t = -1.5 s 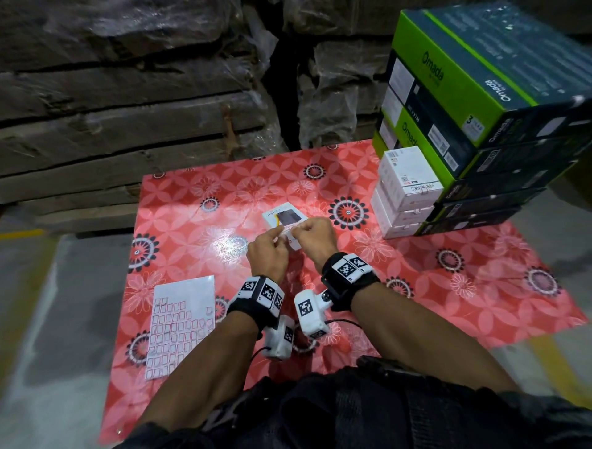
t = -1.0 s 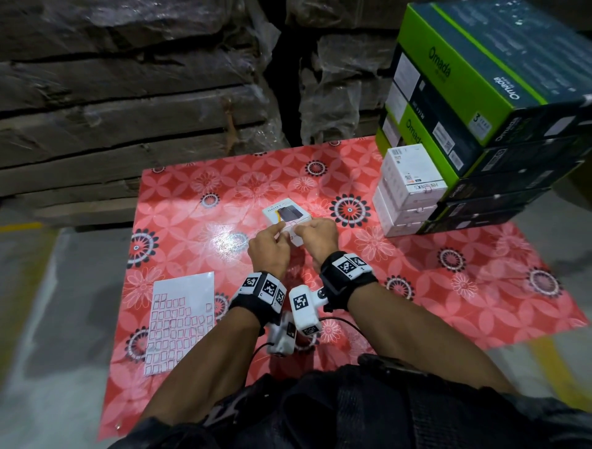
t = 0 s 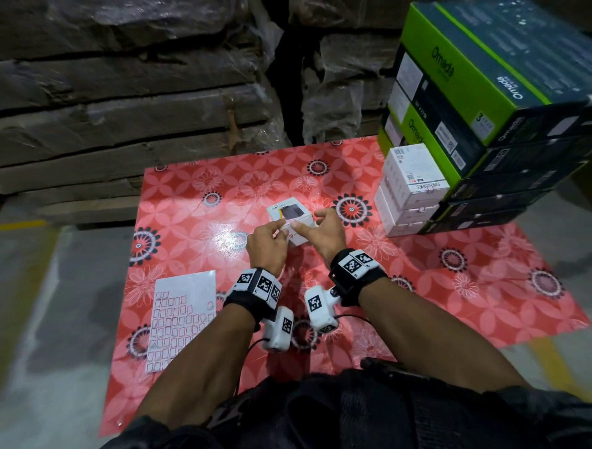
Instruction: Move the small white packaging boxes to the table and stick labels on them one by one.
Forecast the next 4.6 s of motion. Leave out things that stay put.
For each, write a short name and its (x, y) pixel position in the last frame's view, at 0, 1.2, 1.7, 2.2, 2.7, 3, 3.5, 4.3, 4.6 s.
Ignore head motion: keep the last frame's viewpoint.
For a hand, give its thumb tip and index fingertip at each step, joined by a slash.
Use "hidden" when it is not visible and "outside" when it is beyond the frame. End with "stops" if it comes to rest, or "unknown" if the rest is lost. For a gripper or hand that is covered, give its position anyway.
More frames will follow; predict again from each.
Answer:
small white packaging box: (291, 218) (292, 223) (292, 230) (293, 231) (286, 217) (290, 207) (291, 219) (287, 230) (287, 230)
sheet of red-bordered labels: (181, 320) (181, 320) (181, 320) (181, 320) (181, 320) (181, 320) (181, 320) (181, 320) (199, 316)
left hand: (284, 229)/(282, 219) (283, 239)/(282, 228) (282, 243)/(273, 236) (281, 244)/(274, 238) (294, 239)/(271, 208) (276, 207)/(271, 207) (281, 238)/(282, 214) (207, 274)/(209, 259) (178, 301)/(187, 283)
right hand: (292, 221)/(313, 215) (287, 235)/(303, 236) (297, 245)/(300, 245) (291, 249)/(302, 242) (291, 241)/(299, 219) (303, 200)/(311, 212) (307, 237)/(302, 207) (248, 247)/(236, 245) (221, 291)/(214, 287)

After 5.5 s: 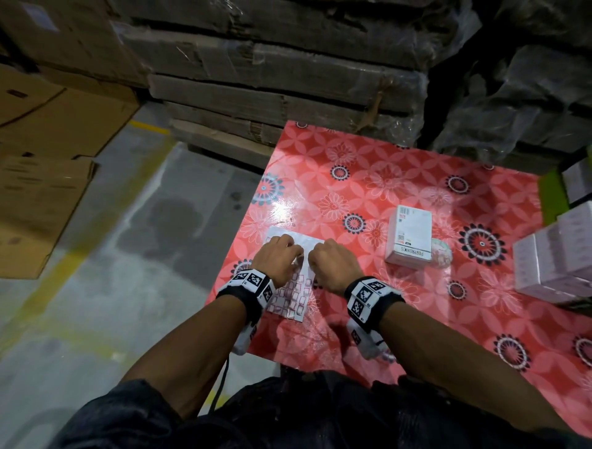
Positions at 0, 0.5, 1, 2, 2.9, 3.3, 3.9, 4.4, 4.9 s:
sheet of red-bordered labels: (292, 276) (294, 275) (282, 270) stops
left hand: (298, 261)/(300, 256) (302, 253)/(301, 243) (383, 246)/(380, 225) (413, 256)/(408, 249) (402, 257)/(403, 254) (407, 258)/(405, 254) (408, 257)/(403, 255) stops
right hand: (318, 260)/(317, 266) (335, 237)/(334, 242) (428, 237)/(429, 242) (431, 253)/(430, 248) (419, 255)/(421, 254) (416, 259)/(421, 258) (431, 252)/(429, 251) (424, 252)/(423, 264) (418, 261)/(418, 266)

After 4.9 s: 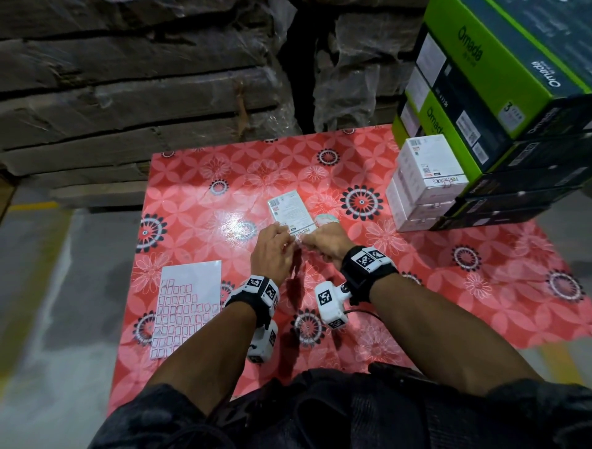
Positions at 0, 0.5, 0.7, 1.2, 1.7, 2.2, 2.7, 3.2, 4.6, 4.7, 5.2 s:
left hand: (294, 245)/(291, 245) (296, 245)/(291, 245) (294, 245)/(291, 246) (295, 243)/(291, 244) (295, 242)/(291, 241) (293, 244)/(291, 245) (293, 245)/(290, 247) (292, 245)/(290, 247) (290, 232)/(288, 233) (290, 232)/(289, 233) (290, 230)/(269, 212)
right hand: (304, 243)/(306, 248) (297, 240)/(302, 244) (296, 236)/(304, 245) (298, 237)/(304, 246) (304, 231)/(307, 221) (307, 240)/(307, 235) (302, 239)/(306, 239) (302, 243)/(306, 241) (299, 242)/(301, 221) (295, 245)/(301, 220) (300, 240)/(304, 222)

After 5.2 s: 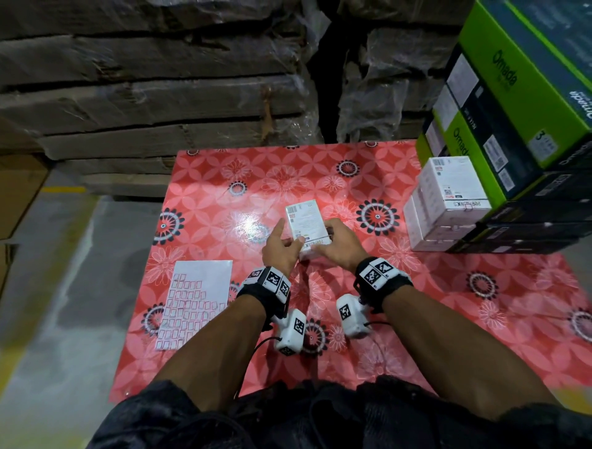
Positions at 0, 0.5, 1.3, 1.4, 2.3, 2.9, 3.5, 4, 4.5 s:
small white packaging box: (307, 225) (308, 225) (307, 226) (307, 226) (307, 225) (307, 225) (318, 214) (403, 154) (462, 169)
left hand: (303, 238)/(284, 218) (301, 237)/(287, 218) (301, 237)/(287, 219) (301, 237)/(287, 219) (302, 238)/(288, 219) (300, 233)/(289, 219) (302, 205)/(301, 211) (397, 171)/(403, 162) (463, 178)/(454, 167)
right hand: (312, 249)/(318, 232) (313, 245)/(321, 226) (306, 253)/(321, 231) (303, 254)/(320, 231) (313, 243)/(321, 227) (323, 226)/(321, 220) (331, 193)/(337, 222) (432, 172)/(431, 166) (489, 215)/(503, 190)

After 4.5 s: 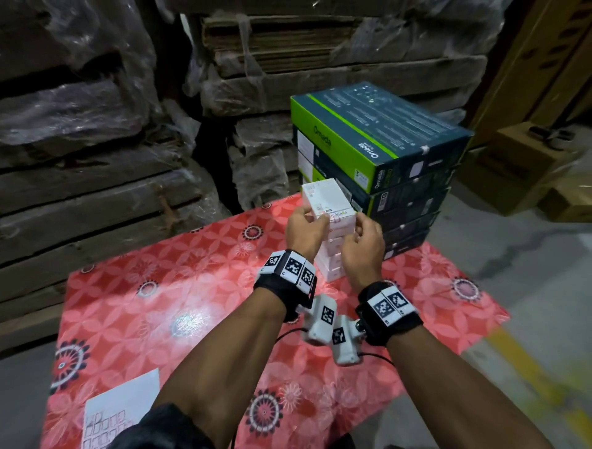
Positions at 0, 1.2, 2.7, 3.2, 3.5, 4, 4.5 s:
sheet of red-bordered labels: (118, 414) (109, 447) (35, 422) (96, 384) (197, 356) (356, 329) (416, 303)
left hand: (326, 215)/(319, 208) (119, 382)/(118, 369) (89, 371)/(79, 365) (131, 345)/(128, 330) (200, 324)/(210, 310) (329, 305)/(339, 289) (375, 307)/(378, 280)
right hand: (354, 236)/(356, 214) (184, 345)/(181, 334) (151, 342)/(154, 352) (207, 354)/(197, 348) (272, 343)/(260, 331) (385, 332)/(372, 319) (425, 313)/(419, 302)

